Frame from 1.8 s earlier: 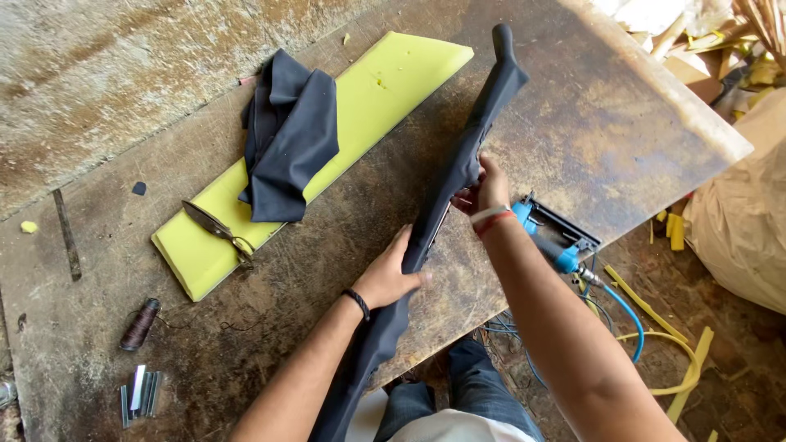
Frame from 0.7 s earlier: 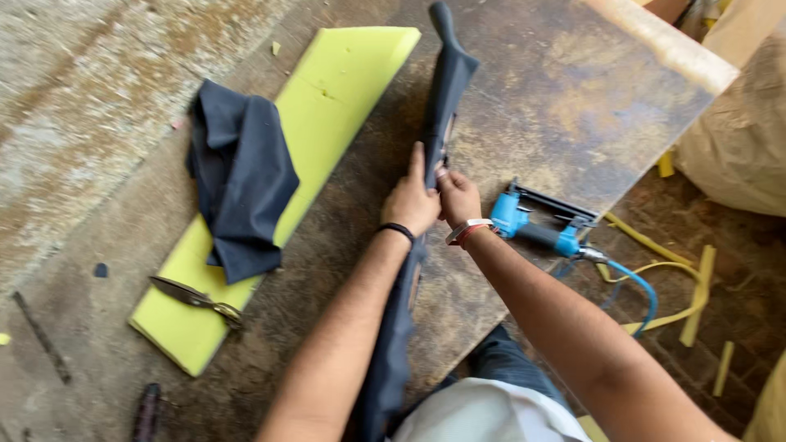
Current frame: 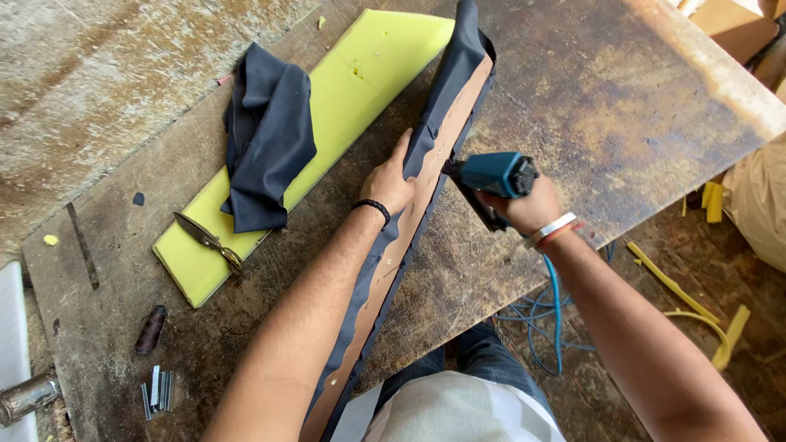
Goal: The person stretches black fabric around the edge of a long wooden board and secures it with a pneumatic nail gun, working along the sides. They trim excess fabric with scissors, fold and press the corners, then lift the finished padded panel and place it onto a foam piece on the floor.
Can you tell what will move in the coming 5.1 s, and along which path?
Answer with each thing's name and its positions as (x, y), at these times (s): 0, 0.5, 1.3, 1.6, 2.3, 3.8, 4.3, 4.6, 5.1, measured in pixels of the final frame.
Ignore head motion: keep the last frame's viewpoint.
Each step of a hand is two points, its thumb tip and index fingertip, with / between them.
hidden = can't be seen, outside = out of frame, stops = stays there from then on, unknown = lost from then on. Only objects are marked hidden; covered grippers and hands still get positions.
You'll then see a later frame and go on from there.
long wooden board wrapped in black fabric: (405, 227) (399, 219) (390, 240) (391, 243) (376, 239) (375, 292) (373, 300) (368, 263) (383, 257)
blue pneumatic nail gun: (494, 178) (452, 163) (487, 207) (487, 207) (486, 202) (394, 279) (399, 295) (479, 236) (483, 211)
left hand: (410, 181)/(405, 124) (403, 180)/(401, 120) (380, 213)/(388, 188) (392, 196)/(399, 170) (372, 214)/(362, 159) (358, 283)/(360, 219) (356, 289)/(366, 228) (339, 316)/(328, 258) (442, 194)/(434, 137)
right hand: (482, 196)/(494, 178) (445, 184)/(463, 176) (423, 187)/(410, 205) (426, 191)/(410, 196) (454, 221)/(480, 197) (400, 285)/(424, 281) (409, 301)/(431, 299) (473, 246)/(492, 212) (486, 100)/(468, 112)

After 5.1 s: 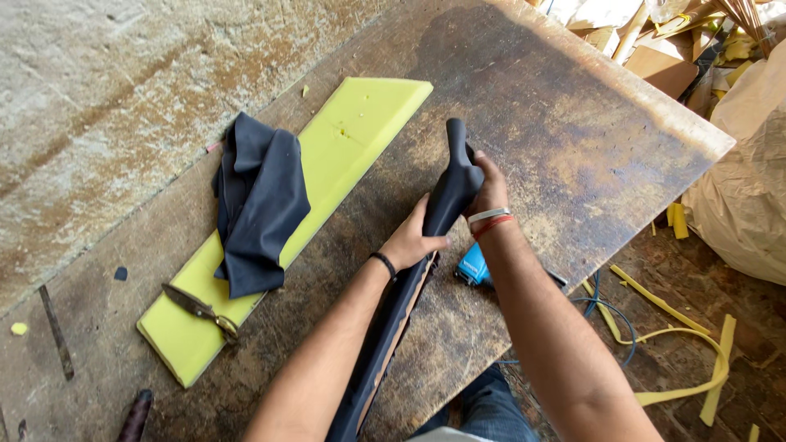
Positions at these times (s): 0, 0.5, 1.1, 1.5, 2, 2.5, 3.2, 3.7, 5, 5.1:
long wooden board wrapped in black fabric: (399, 307) (396, 289) (399, 302) (400, 305) (401, 303) (391, 311) (395, 318) (398, 312) (447, 259) (453, 248)
blue pneumatic nail gun: (485, 265) (485, 265) (511, 263) (509, 263) (504, 202) (487, 223) (473, 243) (495, 222) (524, 253) (524, 253)
left hand: (450, 241)/(435, 190) (433, 218)/(438, 159) (439, 197)/(433, 164) (438, 199)/(431, 162) (433, 207)/(425, 162) (416, 241)/(405, 198) (412, 270)/(404, 199) (397, 319)/(380, 260) (432, 266)/(434, 235) (449, 248)/(439, 210)
right hand: (478, 154)/(463, 165) (473, 158)/(454, 167) (461, 267)/(482, 258) (485, 281)/(504, 257) (474, 225)/(489, 226) (466, 246)/(474, 238) (458, 261)/(468, 259) (486, 240)/(502, 233) (474, 219)/(459, 229) (473, 219)/(457, 228)

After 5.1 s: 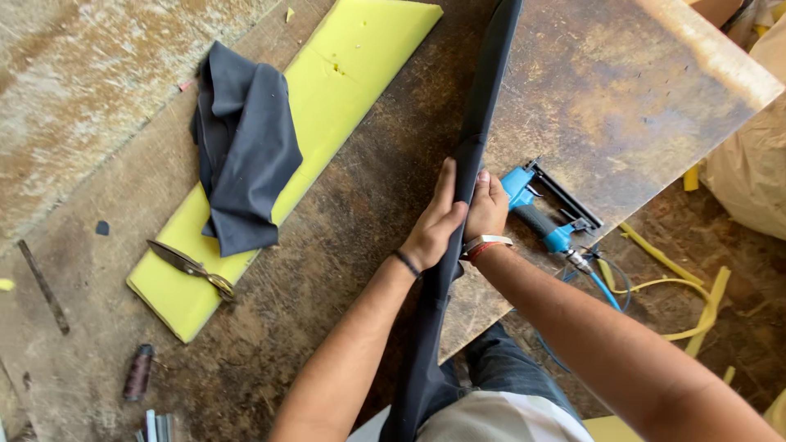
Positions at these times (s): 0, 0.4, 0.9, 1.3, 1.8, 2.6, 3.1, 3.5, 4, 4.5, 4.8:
long wooden board wrapped in black fabric: (462, 203) (446, 183) (442, 191) (444, 183) (450, 177) (455, 216) (456, 184) (440, 191) (443, 174) (448, 189) (440, 196)
blue pneumatic nail gun: (543, 207) (543, 207) (532, 189) (497, 153) (485, 196) (536, 203) (536, 203) (528, 193) (480, 202) (469, 251) (468, 274)
left hand: (459, 204)/(448, 159) (450, 188)/(426, 147) (430, 194)/(413, 138) (431, 196)/(415, 138) (433, 206)/(413, 139) (430, 226)/(437, 200) (444, 237)/(421, 188) (414, 237)/(394, 180) (419, 235)/(400, 177) (434, 273)/(401, 191) (415, 304)/(389, 226)
right hand: (485, 169)/(466, 179) (456, 168)/(442, 177) (521, 208)/(533, 177) (487, 179)/(507, 172) (480, 215)/(492, 199) (476, 206)/(463, 219) (454, 206)/(446, 218) (518, 211)/(525, 169) (469, 223)/(486, 211) (461, 268)/(479, 258) (459, 290)/(470, 278)

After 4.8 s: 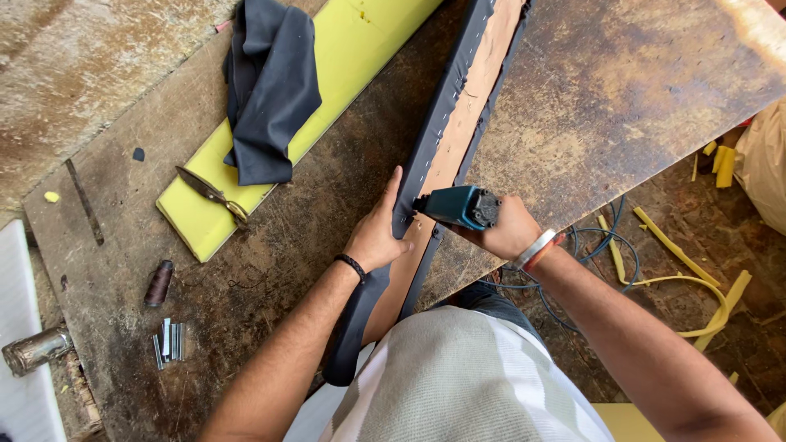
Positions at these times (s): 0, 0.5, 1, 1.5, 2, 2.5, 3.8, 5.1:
long wooden board wrapped in black fabric: (447, 141) (448, 138) (483, 140) (492, 141) (470, 114) (484, 99) (480, 102) (457, 128)
blue pneumatic nail gun: (459, 207) (494, 184) (531, 177) (531, 177) (531, 177) (531, 158) (462, 214) (448, 251)
left hand: (412, 246)/(394, 166) (403, 220)/(396, 158) (447, 223)/(440, 184) (496, 215)/(485, 161) (429, 210)/(413, 169) (421, 211)/(412, 155) (423, 223)/(402, 156) (393, 258)/(379, 216)
right hand: (453, 231)/(466, 225) (493, 203)/(509, 190) (482, 194)/(465, 199) (487, 196)/(469, 190) (448, 171)/(435, 181) (518, 183)/(532, 148) (468, 240)/(483, 238) (456, 275)/(467, 267)

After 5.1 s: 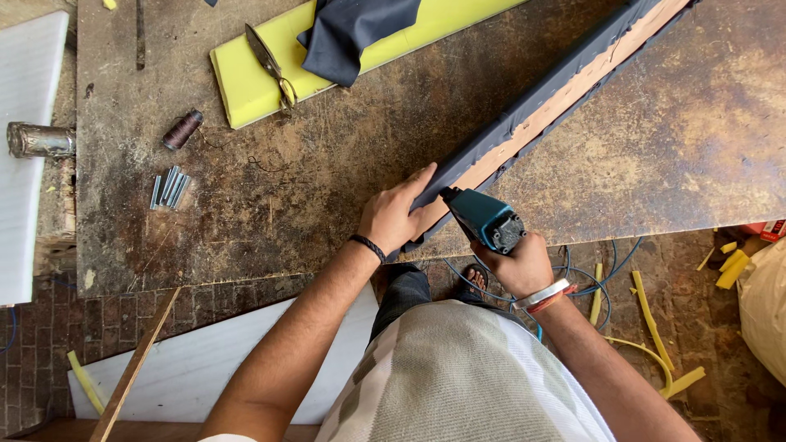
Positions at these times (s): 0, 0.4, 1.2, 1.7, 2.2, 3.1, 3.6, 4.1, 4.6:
long wooden board wrapped in black fabric: (550, 108) (545, 112) (468, 108) (437, 114) (437, 114) (431, 129) (432, 134) (436, 132) (438, 129)
blue pneumatic nail gun: (484, 220) (463, 230) (416, 142) (399, 138) (386, 138) stops
large brass-handled scissors: (273, 66) (273, 66) (273, 66) (265, 57) (276, 132) (320, 212) (306, 208) stops
left hand: (424, 208)/(432, 162) (411, 216)/(426, 161) (300, 164)/(297, 142) (306, 81)/(275, 77) (297, 168)/(304, 157) (278, 185)/(273, 174) (290, 174)/(291, 175) stops
right hand: (478, 247)/(489, 245) (459, 257)/(473, 258) (433, 178)/(425, 146) (405, 169)/(409, 151) (320, 173)/(317, 172) (338, 236)/(359, 250) (329, 227)/(346, 252) (317, 230)/(338, 253) (318, 240)/(340, 260)

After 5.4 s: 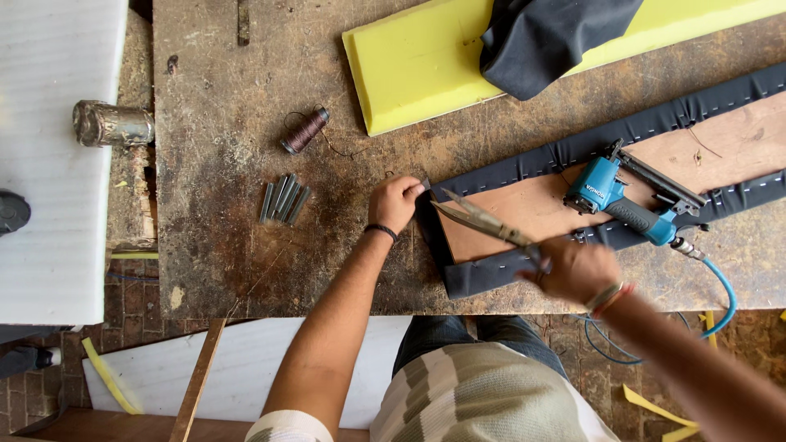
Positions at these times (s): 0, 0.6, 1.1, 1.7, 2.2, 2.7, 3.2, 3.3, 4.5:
long wooden board wrapped in black fabric: (645, 172) (606, 180) (618, 165) (598, 173) (587, 164) (593, 166) (610, 152) (610, 152) (643, 173)
large brass-handled scissors: (501, 231) (462, 188) (500, 183) (481, 176) (465, 177) (478, 203) (468, 245) (463, 250) (345, 232)
small black fabric scrap: hidden (414, 188) (351, 211) stops
small black fabric scrap: hidden hidden hidden hidden hidden (434, 248) (424, 252) (404, 244) (315, 280)
left hand: (422, 186)/(419, 184) (419, 186)/(417, 182) (371, 209)/(345, 190) (441, 244)/(435, 245) (437, 243)/(431, 241) (430, 245)/(424, 243) (420, 248)/(416, 246) (404, 240)/(398, 238) (442, 246)/(423, 243)
right hand: (523, 278)/(542, 269) (484, 203)/(494, 181) (535, 195)/(533, 173) (512, 157)/(494, 152) (492, 167)/(474, 158) (515, 188)/(499, 180) (501, 255)/(505, 237) (500, 263)/(504, 241) (496, 243)/(494, 238)

